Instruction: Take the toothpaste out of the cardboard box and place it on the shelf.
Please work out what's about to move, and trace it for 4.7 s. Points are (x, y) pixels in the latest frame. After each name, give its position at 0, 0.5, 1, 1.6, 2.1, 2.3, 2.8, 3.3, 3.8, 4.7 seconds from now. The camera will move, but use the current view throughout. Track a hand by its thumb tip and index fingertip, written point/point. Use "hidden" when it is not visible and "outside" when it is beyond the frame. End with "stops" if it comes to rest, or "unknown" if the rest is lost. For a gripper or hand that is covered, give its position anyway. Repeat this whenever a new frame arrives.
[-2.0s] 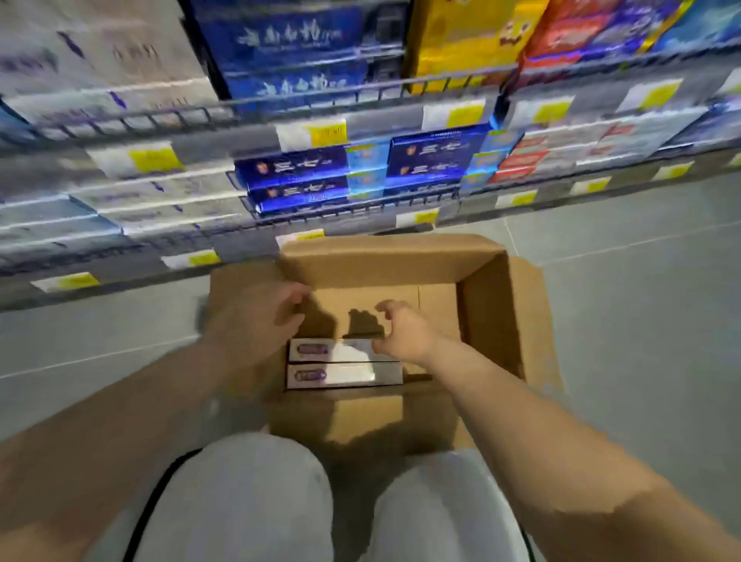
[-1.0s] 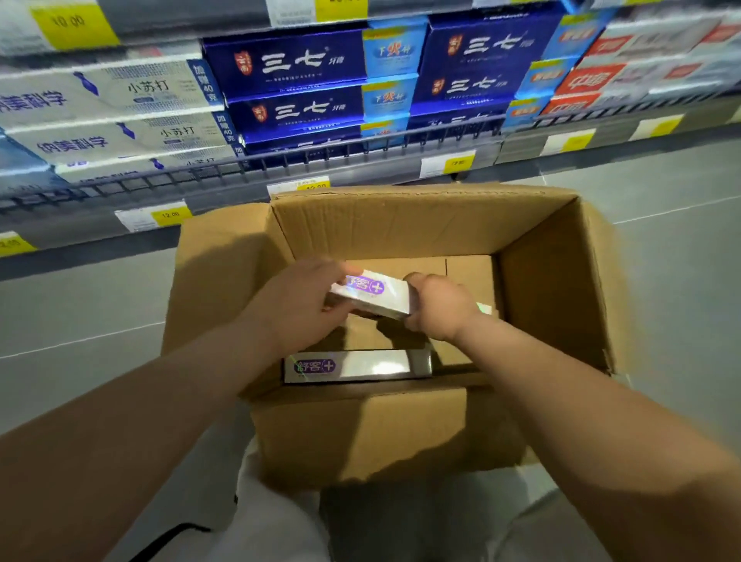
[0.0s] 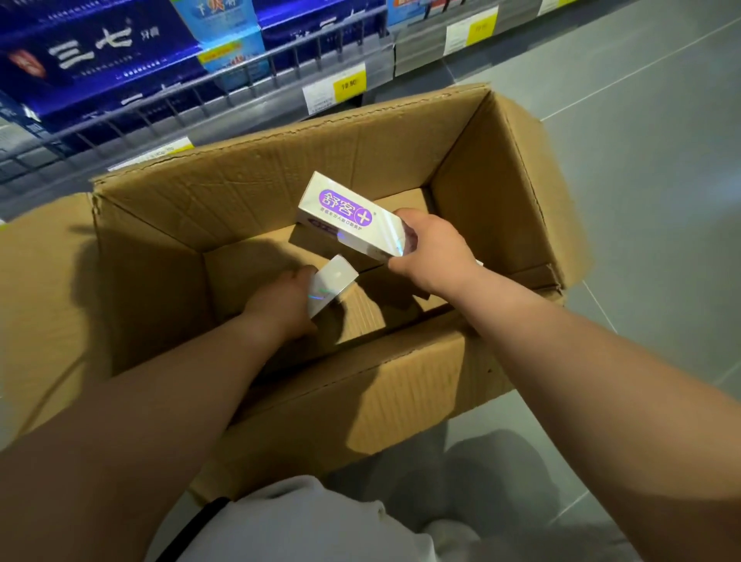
white and blue toothpaste box with purple logo: (388, 235) outside hidden hidden hidden hidden hidden hidden hidden hidden
white and blue toothpaste box with purple logo: (310, 299) (248, 228) hidden hidden hidden hidden hidden hidden hidden hidden
left hand: (318, 330)/(315, 272) (289, 218)/(256, 119) unknown
right hand: (385, 263)/(387, 221) (453, 77)/(456, 3) unknown

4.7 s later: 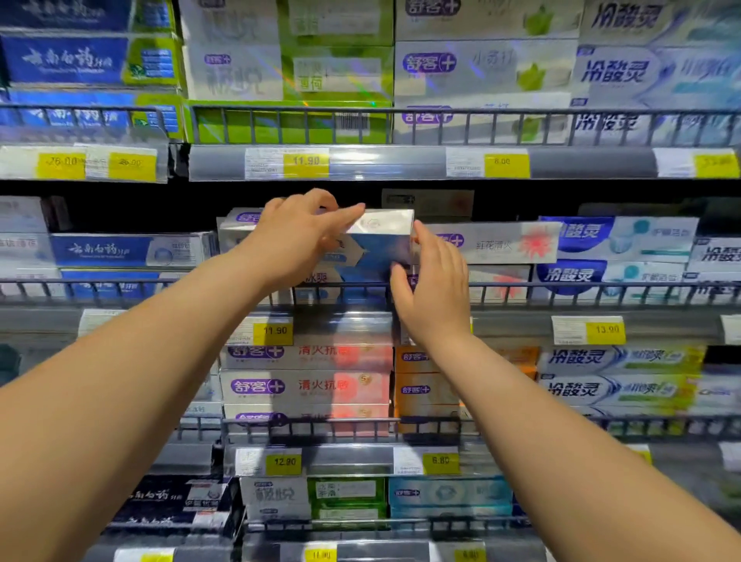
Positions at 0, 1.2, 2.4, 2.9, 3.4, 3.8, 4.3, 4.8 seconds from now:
white and blue toothpaste box with purple logo: (330, 240) (303, 240) (288, 242) stops
white toothpaste box with red flower: (489, 241) (489, 241) (466, 243) (459, 245) stops
left hand: (329, 231)/(360, 195) (221, 258)/(204, 231) (418, 265)/(397, 242) (411, 263)/(399, 239) (452, 270)/(443, 253) (572, 271)/(553, 249) (593, 257)/(562, 247) (575, 262)/(555, 245)
right hand: (396, 262)/(415, 223) (366, 254)/(393, 223) (540, 259)/(558, 233) (522, 254)/(531, 240) (538, 264)/(551, 239) (649, 269)/(669, 241) (687, 270)/(689, 239) (690, 264)/(683, 244)

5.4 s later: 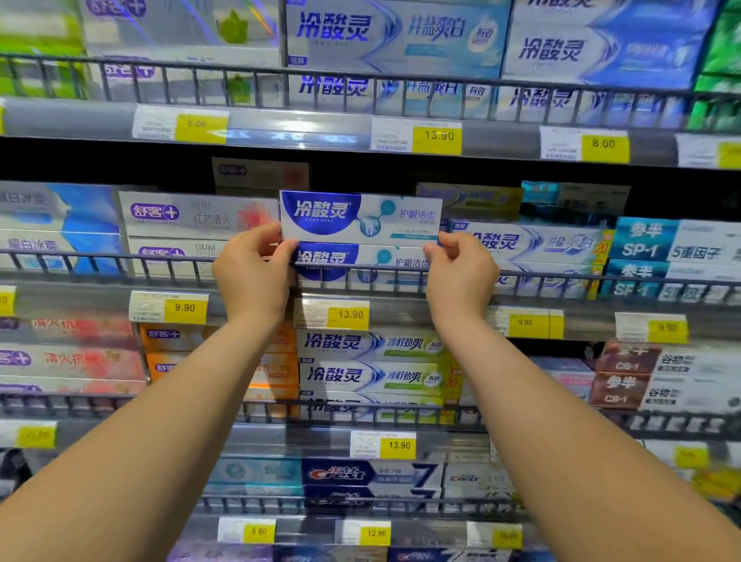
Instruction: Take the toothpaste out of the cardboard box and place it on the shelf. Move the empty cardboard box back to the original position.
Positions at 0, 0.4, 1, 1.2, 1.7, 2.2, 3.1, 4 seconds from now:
white toothpaste box with blue arrow and yellow end: (527, 242) (527, 242) (525, 245) (527, 242) (512, 243) stops
teal and white SP-1 toothpaste box: (685, 241) (685, 241) (685, 241) (685, 241) (685, 241) (685, 241) (704, 242) outside
left hand: (294, 234)/(284, 224) (394, 274)/(383, 253) (495, 262)/(463, 241) (489, 257)/(472, 259) (479, 263)/(451, 236) (635, 280)/(610, 253) (662, 266)/(614, 235) (670, 383)/(623, 349)
right hand: (431, 239)/(436, 235) (479, 275)/(490, 250) (605, 270)/(609, 242) (612, 264)/(612, 238) (607, 260)/(601, 238) (696, 279)/(704, 248) outside (698, 386)/(676, 348)

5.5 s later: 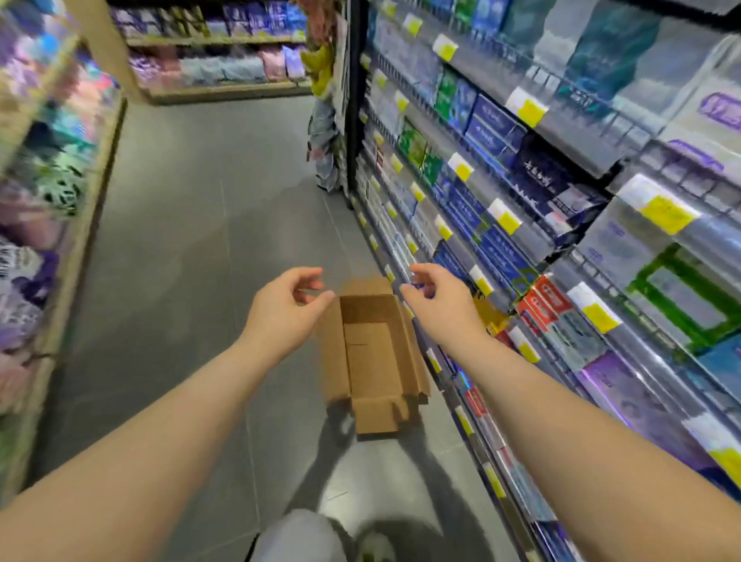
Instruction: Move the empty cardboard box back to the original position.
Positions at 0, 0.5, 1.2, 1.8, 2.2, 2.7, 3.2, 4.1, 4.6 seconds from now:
open cardboard box: (373, 353) (373, 353) (371, 355) (373, 345) (339, 273) (254, 191) (190, 131) (77, 91) (68, 73)
left hand: (330, 291)/(324, 271) (338, 250)/(336, 242) (356, 359)/(343, 343) (348, 349)/(342, 331) (305, 274)/(295, 257) (208, 195)/(191, 181) (147, 134)/(123, 118) (27, 82)/(11, 72) (22, 61)/(14, 53)
right hand: (402, 282)/(409, 263) (392, 250)/(397, 244) (401, 369)/(408, 353) (407, 357)/(409, 336) (374, 285)/(380, 262) (296, 185)/(296, 162) (227, 115)/(224, 98) (106, 75)/(108, 64) (94, 60)/(98, 51)

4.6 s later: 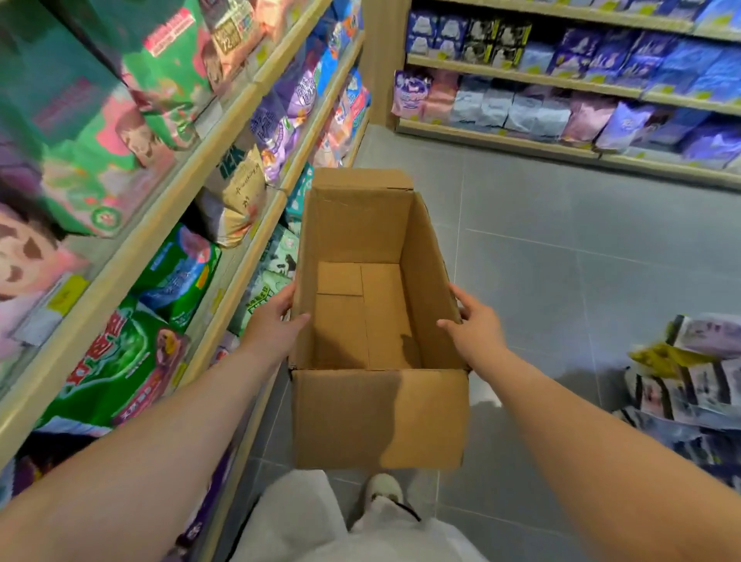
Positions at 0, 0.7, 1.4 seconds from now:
open cardboard box: (373, 311) (346, 279) (332, 303)
left hand: (308, 311)/(299, 275) (307, 274)/(305, 255) (305, 306)/(301, 290)
right hand: (440, 317)/(450, 280) (387, 285)/(396, 268) (359, 322)/(366, 305)

